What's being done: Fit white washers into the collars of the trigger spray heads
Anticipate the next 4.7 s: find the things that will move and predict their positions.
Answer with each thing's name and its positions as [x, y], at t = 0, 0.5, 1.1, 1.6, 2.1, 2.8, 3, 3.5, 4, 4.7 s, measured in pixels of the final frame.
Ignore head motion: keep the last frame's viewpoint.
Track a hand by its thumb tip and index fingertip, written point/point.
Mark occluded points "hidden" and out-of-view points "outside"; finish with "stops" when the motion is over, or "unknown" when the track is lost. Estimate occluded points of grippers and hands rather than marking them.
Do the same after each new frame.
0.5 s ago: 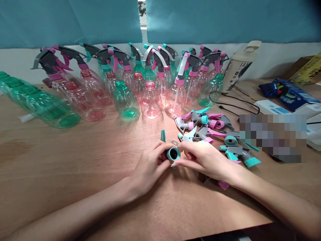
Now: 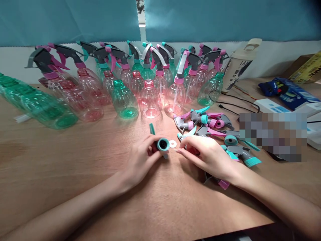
teal and grey spray head: [160, 143] [154, 136] [154, 137] [155, 137] [167, 141] [179, 140] stops
white washer: [173, 143] [172, 144] [172, 144] [172, 144] [183, 136] [182, 139] [184, 141] [182, 141] stops
left hand: [165, 150]/[166, 144] [160, 143]/[159, 136] [160, 144]/[160, 137] [161, 144]/[160, 137] [170, 148]/[174, 140] [179, 145]/[184, 138] [178, 147]/[185, 139] [179, 147]/[185, 138] [178, 145]/[185, 135] [178, 144]/[185, 136]
right hand: [179, 150]/[183, 152] [174, 147]/[170, 139] [172, 148]/[174, 147] [172, 146]/[175, 148] [181, 132]/[183, 137] [181, 139]/[182, 137] [183, 135]/[186, 132] [190, 142]/[186, 135] stops

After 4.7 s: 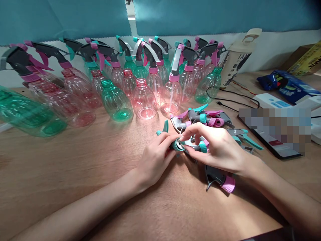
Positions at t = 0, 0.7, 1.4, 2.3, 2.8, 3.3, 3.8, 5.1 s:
pink and grey spray head: [219, 177] [219, 177] [219, 177] [219, 177] [219, 177] [219, 177] [219, 177] [226, 167]
pile of pink and teal spray heads: [213, 129] [213, 129] [213, 129] [213, 129] [213, 129] [213, 129] [230, 142] [219, 135]
left hand: [176, 148]/[183, 139] [178, 149]/[185, 142] [175, 150]/[187, 136] [174, 149]/[181, 142] [176, 148]/[181, 146] [172, 147]/[180, 141] [223, 135]/[237, 132] [226, 168]/[218, 154]
right hand: [189, 147]/[184, 140] [188, 149]/[182, 142] [187, 149]/[187, 143] [182, 148]/[180, 138] [183, 150]/[182, 139] [207, 153]/[204, 138] [281, 188]/[268, 164] [233, 166]/[229, 127]

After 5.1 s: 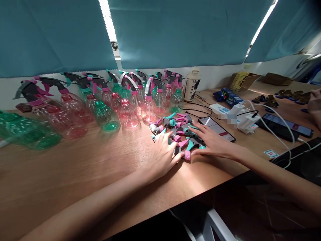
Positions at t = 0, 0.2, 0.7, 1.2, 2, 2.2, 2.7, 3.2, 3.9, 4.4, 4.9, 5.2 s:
teal and grey spray head: hidden hidden hidden hidden [150, 138] [152, 131] [155, 132] [152, 147] [148, 144] [147, 144] stops
white washer: hidden hidden hidden hidden [148, 134] [151, 127] [154, 127] [151, 142] [148, 140] [147, 140] [145, 138] [144, 140]
pink and grey spray head: [183, 153] [182, 153] [178, 154] [178, 154] [178, 154] [178, 154] [178, 154] [177, 156] [168, 153] stops
pile of pink and teal spray heads: [182, 134] [181, 133] [180, 137] [172, 138] [178, 136] [178, 136] [178, 135] [176, 135] [171, 131] stops
left hand: [184, 154]/[180, 146] [181, 150]/[179, 145] [164, 128]/[167, 125] [159, 139]/[157, 128] [151, 139]/[149, 137] [155, 132]/[156, 132] [158, 130]/[159, 129] [153, 147]/[152, 145] [147, 145]/[148, 134] [146, 146]/[147, 136] stops
right hand: [192, 154]/[188, 128] [189, 148]/[187, 124] [170, 126]/[173, 119] [164, 127]/[167, 124] unknown

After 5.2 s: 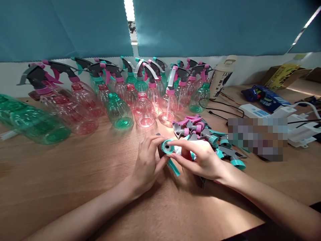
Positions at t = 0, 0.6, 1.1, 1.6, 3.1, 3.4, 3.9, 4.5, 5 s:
teal and grey spray head: [168, 151] [171, 154] [171, 155] [173, 156] [171, 150] [173, 151] [175, 151] [171, 149] [177, 163]
white washer: [168, 147] [171, 150] [171, 149] hidden hidden hidden [179, 139] [179, 134] [177, 154]
left hand: [168, 152]/[169, 141] [167, 153]/[172, 144] [170, 154]/[174, 144] [174, 157]/[176, 146] [173, 149]/[173, 139] [176, 150]/[175, 140] [177, 151]/[178, 141] [172, 148]/[171, 137] [178, 162]/[179, 149]
right hand: [173, 156]/[168, 146] [173, 160]/[171, 150] [172, 160]/[167, 149] [173, 161]/[165, 150] [176, 146]/[179, 143] [176, 147]/[181, 142] [179, 148]/[179, 139] [181, 136]/[178, 134] [175, 152]/[175, 152]

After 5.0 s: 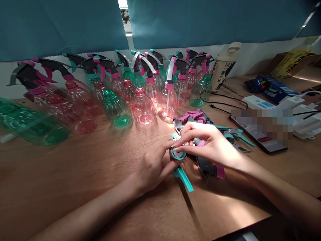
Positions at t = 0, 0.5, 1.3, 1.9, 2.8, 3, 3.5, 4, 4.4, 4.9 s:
teal and grey spray head: [179, 161] [179, 160] [176, 161] [176, 161] [173, 158] [173, 158] [158, 172] [152, 170] [153, 168] [150, 158]
white washer: [178, 152] [179, 152] [177, 149] [178, 149] hidden hidden [162, 159] [155, 157] [154, 155] [153, 153]
left hand: [179, 159]/[180, 146] [181, 159]/[182, 145] [181, 156]/[179, 154] [181, 157]/[179, 154] [179, 155]/[181, 149] [180, 154]/[178, 152] [165, 166]/[166, 161] [161, 165]/[164, 153] [160, 165]/[164, 152] [157, 158]/[156, 148]
right hand: [175, 150]/[175, 150] [188, 151]/[180, 147] [185, 145]/[167, 142] [182, 144]/[182, 151] [181, 140]/[180, 150] [179, 142]/[178, 143] [166, 152]/[164, 151] [161, 156]/[160, 152] [164, 155]/[161, 152] [159, 146]/[156, 144]

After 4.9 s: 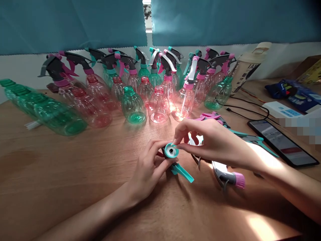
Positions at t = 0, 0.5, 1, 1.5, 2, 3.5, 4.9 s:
teal and grey spray head: [172, 157] [172, 160] [161, 149] [112, 165] hidden [98, 171] [98, 171]
white washer: [171, 151] [172, 153] [160, 143] hidden hidden hidden hidden
teal and grey spray head: hidden hidden hidden [199, 156] [199, 156] [178, 159] [159, 163]
pile of pink and teal spray heads: [215, 125] [215, 125] [215, 125] [215, 125] [225, 163] [246, 146] [228, 150]
left hand: [175, 158]/[175, 147] [174, 158]/[172, 148] [165, 150]/[162, 138] [113, 152]/[112, 152] unknown
right hand: [180, 146]/[178, 144] [177, 151]/[174, 150] [179, 146]/[177, 130] [180, 165]/[177, 143] [231, 160]/[223, 137] [210, 169]/[207, 138] [168, 171]/[165, 163]

